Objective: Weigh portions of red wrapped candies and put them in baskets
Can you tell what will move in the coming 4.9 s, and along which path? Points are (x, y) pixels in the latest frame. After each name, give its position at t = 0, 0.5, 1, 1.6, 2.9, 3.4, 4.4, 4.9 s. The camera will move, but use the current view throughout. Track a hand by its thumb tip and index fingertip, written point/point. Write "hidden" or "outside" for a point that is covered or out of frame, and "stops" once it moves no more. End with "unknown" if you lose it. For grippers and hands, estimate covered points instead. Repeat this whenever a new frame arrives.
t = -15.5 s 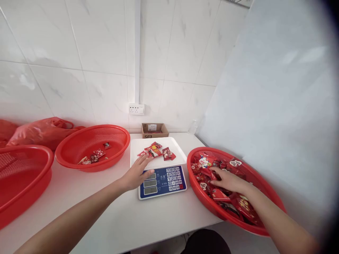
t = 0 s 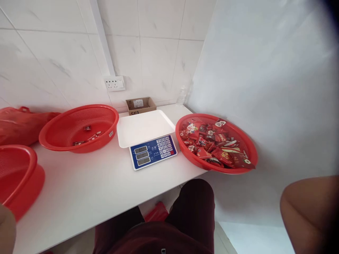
bright red candy packet: hidden hidden hidden (198, 143) (154, 127) stops
red candy packet with pale lettering: hidden hidden hidden hidden hidden hidden (178, 118) (135, 132)
small red and dark brown candy packet: hidden hidden hidden hidden hidden hidden (184, 108) (148, 119)

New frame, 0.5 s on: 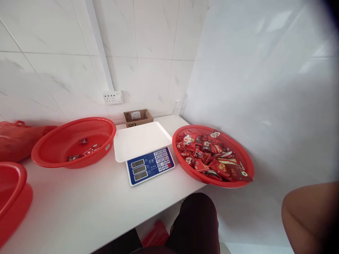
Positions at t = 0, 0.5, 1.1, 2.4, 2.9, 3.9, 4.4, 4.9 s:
bright red candy packet: hidden hidden (196, 155) (152, 139) stops
red candy packet with pale lettering: hidden hidden hidden hidden hidden (175, 130) (133, 144) (133, 144)
small red and dark brown candy packet: hidden hidden hidden hidden hidden (180, 121) (147, 131) (143, 145)

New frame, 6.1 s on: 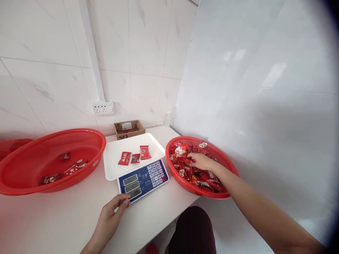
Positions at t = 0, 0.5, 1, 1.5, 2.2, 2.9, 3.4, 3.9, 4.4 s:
red candy packet with black and white logo: hidden (180, 148) (133, 148) (130, 147) stops
small red candy packet with a picture: hidden hidden (155, 154) (152, 148) (150, 148) stops
left hand: (129, 200)/(130, 198) (130, 200)/(131, 199) (127, 200)/(129, 200) (129, 203)/(132, 202) (127, 202)/(131, 201) (125, 198)/(128, 197) (98, 188)/(99, 183) (109, 180)/(111, 174) (147, 157)/(138, 144)
right hand: (190, 166)/(186, 158) (182, 149)/(181, 150) (142, 146)/(141, 144) (151, 139)/(151, 136) (141, 159)/(140, 147) (174, 179)/(172, 167) (175, 180)/(172, 169) stops

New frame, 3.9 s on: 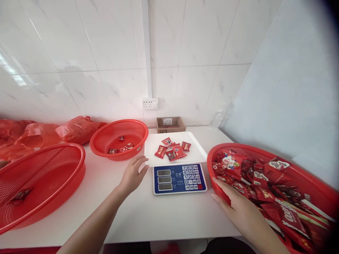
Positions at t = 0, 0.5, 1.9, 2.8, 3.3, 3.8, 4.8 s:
large red plastic basket: (38, 182) (38, 182) (38, 182) (38, 182) (36, 178) (35, 175) (28, 169)
left hand: (147, 165)/(148, 160) (184, 155)/(176, 139) (155, 154)/(155, 145) (106, 161)/(108, 159) unknown

